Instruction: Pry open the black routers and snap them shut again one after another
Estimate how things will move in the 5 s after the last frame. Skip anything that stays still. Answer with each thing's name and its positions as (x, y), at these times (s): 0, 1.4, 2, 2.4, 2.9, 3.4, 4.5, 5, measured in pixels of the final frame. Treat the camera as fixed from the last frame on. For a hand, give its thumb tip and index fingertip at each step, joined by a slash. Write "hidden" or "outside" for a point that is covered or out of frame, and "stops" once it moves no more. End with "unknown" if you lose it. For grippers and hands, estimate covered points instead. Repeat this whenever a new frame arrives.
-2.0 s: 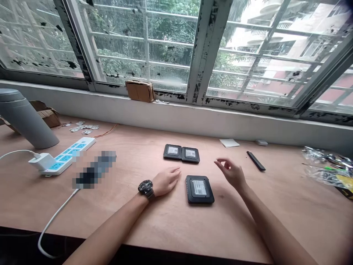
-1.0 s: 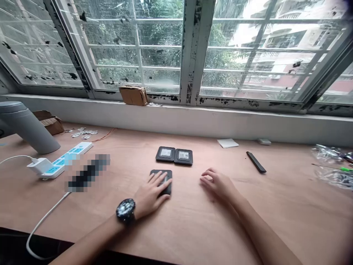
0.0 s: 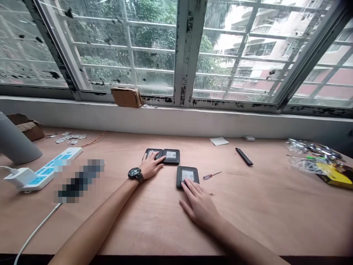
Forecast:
black router with white label: (153, 155) (163, 158) stops
black router with white label: (188, 177) (187, 191) (191, 192) stops
black router with white label: (172, 156) (181, 159) stops
small red-handled screwdriver: (211, 175) (207, 169) (202, 175) (198, 175) (197, 175) (183, 172) (182, 173) (203, 165)
black router cover: (188, 176) (187, 190) (191, 189) stops
black router cover: (172, 155) (181, 157) stops
left hand: (163, 165)/(166, 157) (181, 199)/(181, 173) (184, 208)/(185, 177) (184, 214)/(187, 177) (185, 215)/(188, 179) (172, 200)/(174, 174) unknown
right hand: (183, 202)/(180, 183) (206, 170)/(207, 170) (207, 170)/(202, 167) (201, 170)/(196, 169) (199, 169)/(197, 171) (189, 162)/(184, 165) (187, 164)/(181, 163) (207, 158)/(202, 157)

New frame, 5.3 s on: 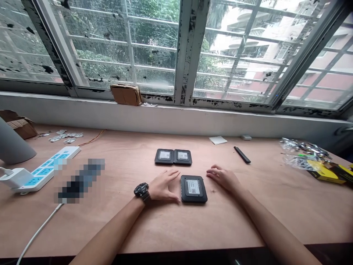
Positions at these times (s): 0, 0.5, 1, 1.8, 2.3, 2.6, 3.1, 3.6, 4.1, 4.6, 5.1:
black router with white label: (194, 189) (193, 189) (192, 188) (192, 190) (192, 191) (192, 191) (192, 190) (166, 189) (173, 188) stops
small red-handled screwdriver: (211, 166) (217, 172) stops
black router cover: (194, 187) (193, 187) (192, 186) (192, 189) (192, 188) (192, 189) (193, 187) (194, 177) (198, 188) stops
left hand: (180, 204)/(182, 173) (192, 209)/(188, 174) (190, 207)/(186, 169) (189, 209)/(185, 168) (191, 210)/(186, 169) (190, 210)/(185, 167) (190, 208)/(181, 164) (167, 205)/(159, 177) (171, 206)/(165, 177) (161, 209)/(161, 184) (162, 204)/(164, 170)
right hand: (209, 173)/(207, 173) (197, 181)/(199, 178) (187, 183)/(196, 177) (187, 183)/(197, 179) (186, 184)/(196, 178) (185, 183)/(195, 179) (192, 179)/(194, 177) (201, 178)/(198, 179) (213, 185)/(205, 185) (216, 209)/(210, 179) (210, 206)/(203, 174)

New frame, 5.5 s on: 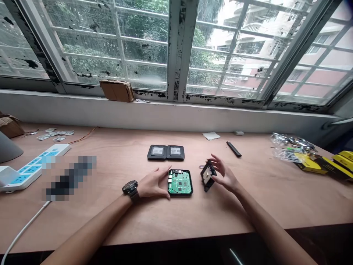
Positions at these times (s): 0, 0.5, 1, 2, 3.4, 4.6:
black router cover: (208, 175) (179, 180) (179, 181) (178, 182) (179, 180) (180, 180)
left hand: (171, 200)/(173, 165) (153, 172)/(151, 153) (154, 172)/(151, 153) (154, 171)/(152, 154) (173, 200)/(181, 195) (173, 199)/(183, 194)
right hand: (211, 176)/(212, 155) (170, 191)/(167, 167) (167, 195)/(165, 171) (168, 200)/(166, 171) (186, 198)/(182, 170) (185, 197)/(183, 170)

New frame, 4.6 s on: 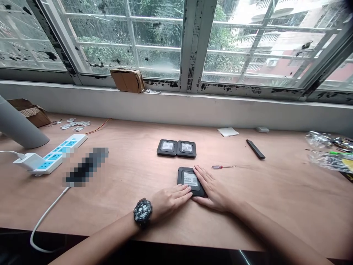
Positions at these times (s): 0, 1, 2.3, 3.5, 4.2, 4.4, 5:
black router with white label: (191, 183) (193, 184) (193, 184) (193, 184) (190, 175) (189, 175) (141, 163)
small red-handled screwdriver: (222, 167) (221, 159) (203, 167) (194, 162) (204, 165) (208, 167) (221, 171)
black router cover: (191, 180) (193, 182) (193, 182) (193, 182) (190, 174) (189, 174) (141, 162)
left hand: (182, 200)/(194, 196) (184, 190)/(181, 169) (174, 176)/(177, 168) (173, 172)/(178, 165) (201, 196)/(200, 173) (201, 190)/(202, 171) (150, 171)/(152, 158)
right hand: (196, 199)/(194, 170) (219, 160)/(217, 157) (209, 157)/(210, 159) (204, 149)/(207, 154) (203, 169)/(206, 170) (204, 171)/(206, 172) (184, 162)/(185, 148)

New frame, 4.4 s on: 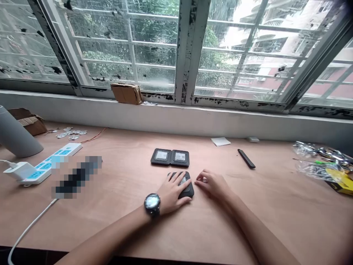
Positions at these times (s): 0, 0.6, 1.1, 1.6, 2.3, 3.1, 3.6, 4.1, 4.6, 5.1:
black router with white label: (161, 157) (161, 157) (161, 157) (179, 160) stops
black router with white label: (181, 185) (134, 173) (147, 154) (161, 158) stops
black router with white label: (180, 158) (180, 158) (184, 189) (183, 196) (182, 197) (181, 191) (183, 195) stops
small red-handled screwdriver: (193, 176) (204, 179) (204, 179) (204, 179) (204, 179) (214, 169) (192, 180) (189, 183) (189, 183) (174, 183)
black router cover: (181, 183) (134, 171) (147, 153) (161, 157) stops
black router cover: (180, 157) (180, 157) (184, 187) (183, 194) (182, 194) (181, 189) (183, 192) stops
left hand: (193, 200)/(194, 180) (143, 181)/(145, 167) (156, 165)/(159, 152) (171, 168)/(173, 157) (170, 178)/(174, 170) (172, 198)/(173, 175) (176, 211)/(178, 185) (176, 213)/(178, 184) (174, 213)/(176, 182) (173, 215)/(173, 182)
right hand: (196, 181)/(198, 181) (177, 171)/(179, 157) (183, 213)/(182, 190) (182, 219)/(181, 197) (203, 201)/(199, 189) (212, 172)/(211, 170) (199, 170)/(194, 169) (198, 170)/(193, 170) (195, 169)/(189, 167) (185, 170)/(181, 169)

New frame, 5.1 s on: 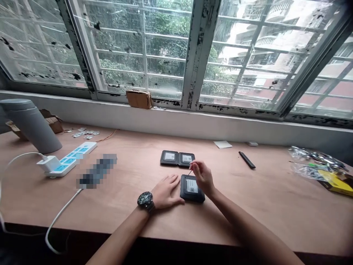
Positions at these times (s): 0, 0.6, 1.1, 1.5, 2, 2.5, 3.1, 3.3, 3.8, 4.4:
black router with white label: (192, 188) (192, 188) (192, 188) (193, 187) (193, 186) (193, 186) (193, 186) (178, 188) (171, 191) (177, 185)
small red-handled screwdriver: (191, 170) (187, 168) (207, 164) (215, 169) (224, 175) stops
black router cover: (192, 186) (192, 186) (192, 186) (193, 185) (193, 185) (193, 185) (194, 183) (201, 177) (202, 186) (203, 188)
left hand: (185, 204)/(183, 177) (184, 203)/(181, 178) (184, 203)/(181, 177) (188, 206)/(187, 171) (190, 203)/(187, 169) (189, 203)/(187, 170) (190, 203)/(190, 168) (180, 206)/(170, 174) (166, 201)/(165, 178) (168, 206)/(165, 179)
right hand: (196, 164)/(192, 164) (189, 162)/(183, 159) (206, 167)/(203, 167) (205, 176)/(203, 174) (194, 179)/(199, 176) (187, 178)/(195, 174) (193, 176)/(197, 175) (203, 169)/(204, 171) (215, 184)/(210, 184) (219, 187)/(213, 184)

